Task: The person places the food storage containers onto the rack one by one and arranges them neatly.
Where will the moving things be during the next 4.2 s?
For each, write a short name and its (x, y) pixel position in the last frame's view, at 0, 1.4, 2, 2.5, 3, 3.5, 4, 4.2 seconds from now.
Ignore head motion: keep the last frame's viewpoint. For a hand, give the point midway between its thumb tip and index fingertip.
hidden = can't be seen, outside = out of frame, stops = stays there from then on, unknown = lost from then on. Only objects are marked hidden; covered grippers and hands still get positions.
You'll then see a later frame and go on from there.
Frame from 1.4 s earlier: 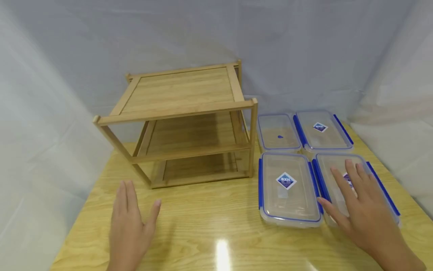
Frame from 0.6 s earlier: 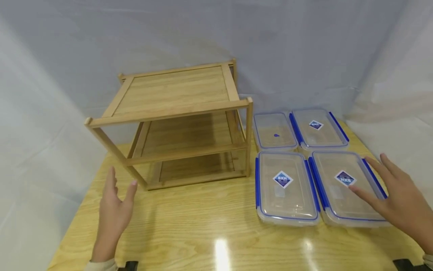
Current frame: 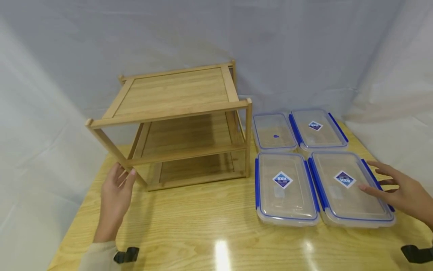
clear food container with blue clips: (350, 188) (350, 189) (352, 189) (357, 186) (362, 176) (352, 166) (341, 155) (335, 151)
right hand: (352, 171) (351, 169) (353, 170) (360, 168) (370, 161) (363, 151) (355, 142) (351, 138)

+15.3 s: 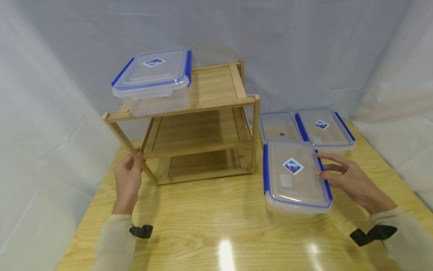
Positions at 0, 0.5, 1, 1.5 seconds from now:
clear food container with blue clips: (296, 176) (301, 162) (309, 143) (316, 117)
right hand: (307, 162) (315, 150) (324, 131) (331, 107)

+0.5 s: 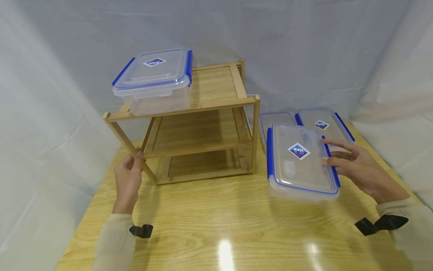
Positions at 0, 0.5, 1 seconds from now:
clear food container with blue clips: (301, 162) (309, 143) (316, 117)
right hand: (315, 150) (324, 131) (331, 107)

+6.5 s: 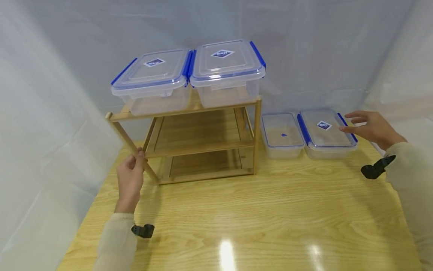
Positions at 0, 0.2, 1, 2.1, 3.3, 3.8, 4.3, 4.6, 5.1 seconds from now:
clear food container with blue clips: (327, 132) (327, 132) (326, 133) (328, 135) (340, 131) (336, 130) (325, 136) (320, 142) (313, 153)
right hand: (332, 122) (338, 126) (335, 132) (336, 135) (350, 132) (348, 132) (341, 138) (337, 145) (335, 157)

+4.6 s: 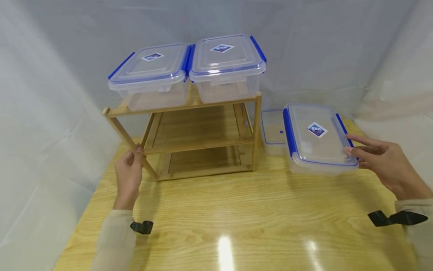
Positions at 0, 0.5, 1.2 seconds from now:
clear food container with blue clips: (319, 139) (313, 150) (306, 169)
right hand: (337, 142) (334, 154) (330, 172)

